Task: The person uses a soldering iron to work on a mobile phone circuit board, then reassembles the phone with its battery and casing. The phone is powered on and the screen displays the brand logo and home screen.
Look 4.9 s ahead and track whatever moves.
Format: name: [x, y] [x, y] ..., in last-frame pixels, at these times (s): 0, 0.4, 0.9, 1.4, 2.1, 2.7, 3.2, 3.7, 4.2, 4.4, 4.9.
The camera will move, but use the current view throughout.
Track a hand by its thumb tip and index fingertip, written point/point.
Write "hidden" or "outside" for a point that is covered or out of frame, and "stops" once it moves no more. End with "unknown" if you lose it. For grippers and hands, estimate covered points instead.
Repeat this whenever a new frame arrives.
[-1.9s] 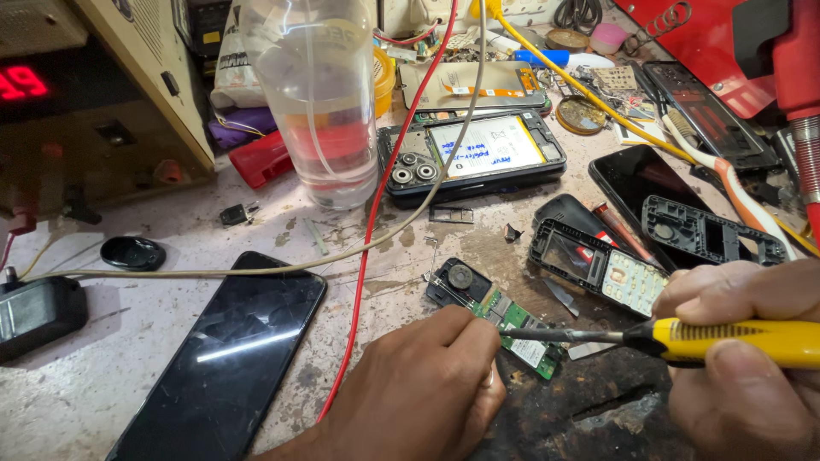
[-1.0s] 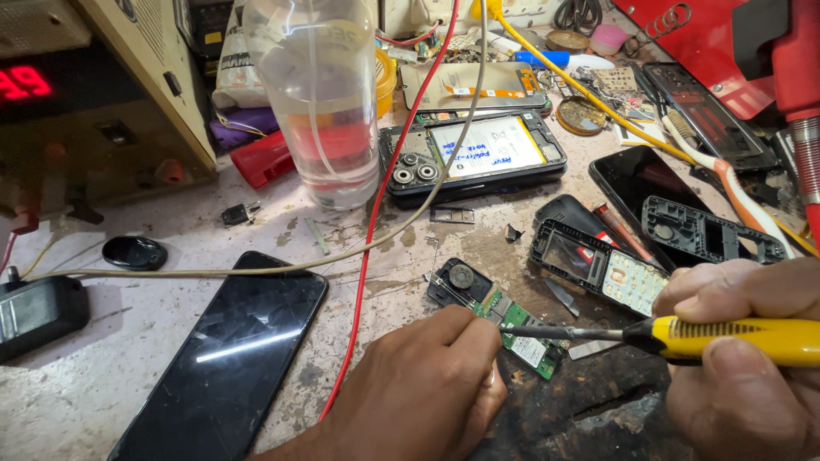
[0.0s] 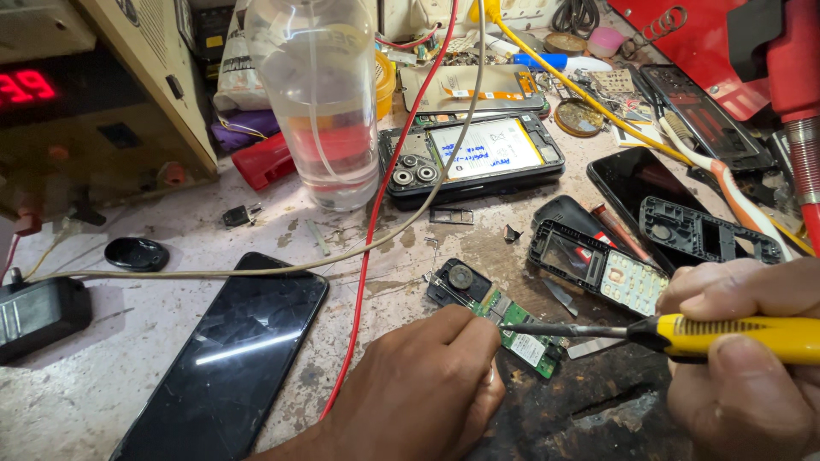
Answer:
yellow soldering iron: [702, 336] [695, 336] [697, 337] [703, 339] [702, 339] [696, 340] [700, 336] [702, 337] [703, 341] [698, 340] [746, 308]
left hand: [490, 381]/[475, 357] [490, 383]/[476, 358] [492, 383]/[477, 356] [495, 385]/[477, 357] [492, 386]/[477, 358] [493, 386]/[475, 358] [491, 385]/[476, 358] [493, 384]/[478, 356] [494, 384]/[479, 357] [496, 384]/[479, 356] [479, 355]/[461, 331]
right hand: [732, 330]/[721, 300] [727, 342]/[717, 297] [728, 330]/[712, 304] [730, 337]/[718, 301] [728, 336]/[717, 305] [726, 338]/[718, 290] [731, 336]/[719, 297] [732, 339]/[722, 297] [726, 330]/[718, 295] [723, 332]/[717, 305] [688, 368]/[704, 321]

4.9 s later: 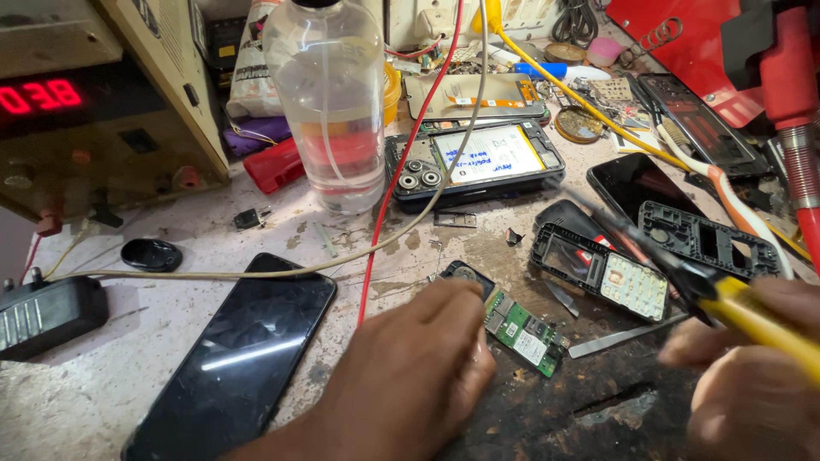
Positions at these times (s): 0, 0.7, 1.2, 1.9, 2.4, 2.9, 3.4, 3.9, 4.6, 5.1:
yellow soldering iron: [743, 310] [575, 307] [587, 328] [764, 355] [802, 353] [744, 334] [724, 325] [717, 323] [718, 325] [712, 332]
green phone circuit board: [505, 319] [508, 324] [518, 336] [520, 352] [511, 353] stops
small solder wire spool: hidden [432, 314] [447, 346] hidden hidden [463, 342] stops
left hand: [481, 357]/[464, 332] [459, 309]/[441, 295] [477, 355]/[467, 348] [490, 388]/[476, 373] [475, 375]/[508, 298] [499, 375]/[497, 335] [495, 373]/[486, 347] [493, 373]/[481, 347] stops
right hand: [687, 369]/[702, 322] [541, 359]/[549, 294] [499, 403]/[561, 307] [782, 381]/[766, 346] [803, 329]/[773, 333] [770, 318]/[754, 306] [747, 316]/[732, 308] [754, 315]/[727, 304] [755, 308]/[734, 300] [678, 323]/[728, 320]

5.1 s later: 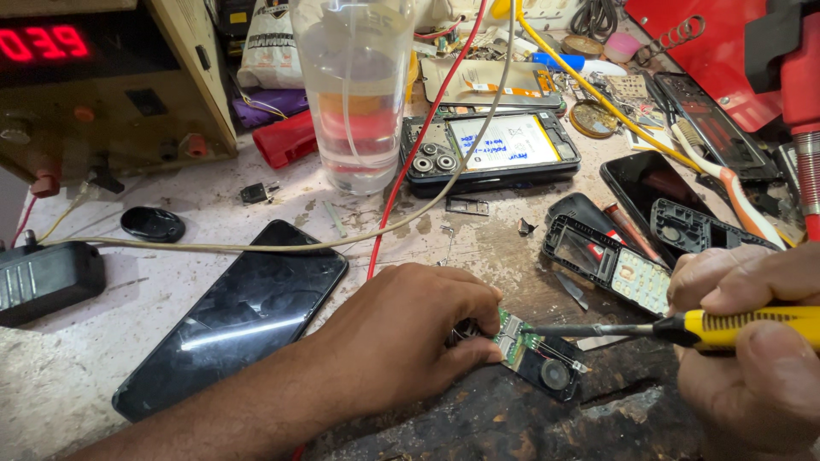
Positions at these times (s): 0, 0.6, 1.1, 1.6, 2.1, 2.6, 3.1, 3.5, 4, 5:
yellow soldering iron: [728, 329] [728, 331] [765, 312] outside outside outside [766, 35] stops
small solder wire spool: [463, 330] [463, 330] [457, 314] [457, 277] [457, 250] [434, 236] [443, 230] stops
black phone front casing with keypad: [610, 265] [610, 265] [610, 265] [610, 265] [610, 265] [610, 265] [610, 265] [588, 260] [608, 248] [608, 248]
metal tweezers: [609, 339] [609, 339] [609, 339] [609, 339] [609, 339] [609, 339] [609, 339] [600, 341] [590, 343] [583, 334]
left hand: [495, 363]/[482, 335] [496, 365]/[479, 337] [519, 339]/[480, 316] [439, 234]/[453, 215] [463, 266]/[471, 226] [435, 263]/[444, 205] [479, 373]/[511, 286] [484, 372]/[516, 290] [492, 374]/[523, 263] [487, 377]/[521, 237]
right hand: [684, 321]/[737, 320] [734, 303]/[735, 304] [789, 306]/[751, 301] outside outside outside [679, 95]/[727, 67] [569, 311]/[577, 285] [592, 322]/[597, 297] [604, 350]/[608, 325]

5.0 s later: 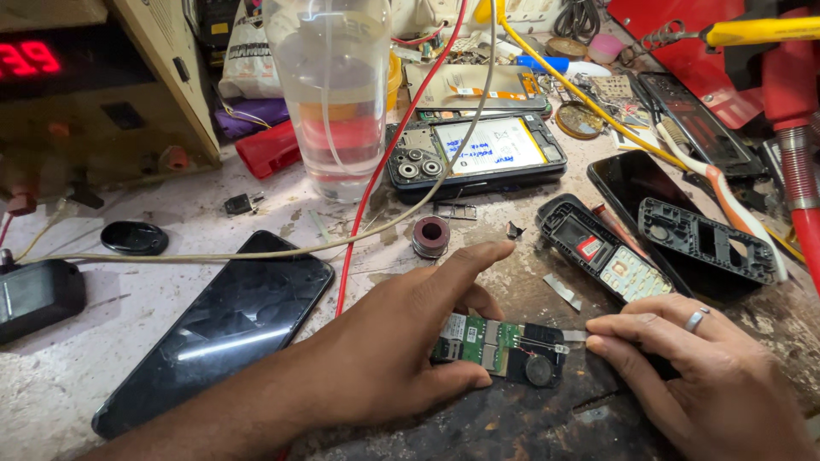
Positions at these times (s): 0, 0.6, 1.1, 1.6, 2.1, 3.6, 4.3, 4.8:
green phone circuit board: [496, 347] [498, 348] [498, 362] [502, 364] [507, 365] [529, 330] stops
small metal blade: [561, 291] [548, 295] [558, 302] [549, 311] [542, 319] hidden hidden hidden
metal tweezers: [577, 336] [682, 353] stops
left hand: [481, 383]/[510, 240] [480, 388]/[511, 243] [484, 391]/[523, 248] [484, 397]/[517, 254] [482, 399]/[525, 263] [521, 356]/[540, 322] stops
right hand: [600, 351]/[602, 325] [573, 308]/[574, 294] [580, 316]/[540, 286] [580, 346]/[578, 301] [566, 343]/[572, 315] [567, 346]/[569, 318] [571, 356]/[571, 329] [565, 361]/[568, 329]

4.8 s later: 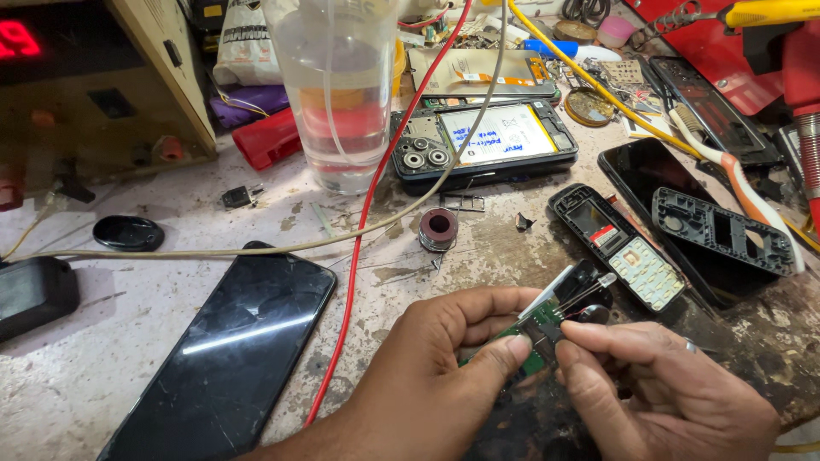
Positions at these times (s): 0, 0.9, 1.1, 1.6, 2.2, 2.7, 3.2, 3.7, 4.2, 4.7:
right hand: [573, 355]/[577, 322] [576, 354]/[588, 324] [567, 358]/[578, 324] [572, 354]/[582, 325] [554, 351]/[573, 328] [562, 340]/[574, 319] [550, 345]/[565, 323] [557, 349]/[572, 329] [548, 347]/[564, 329] [548, 336]/[558, 319]

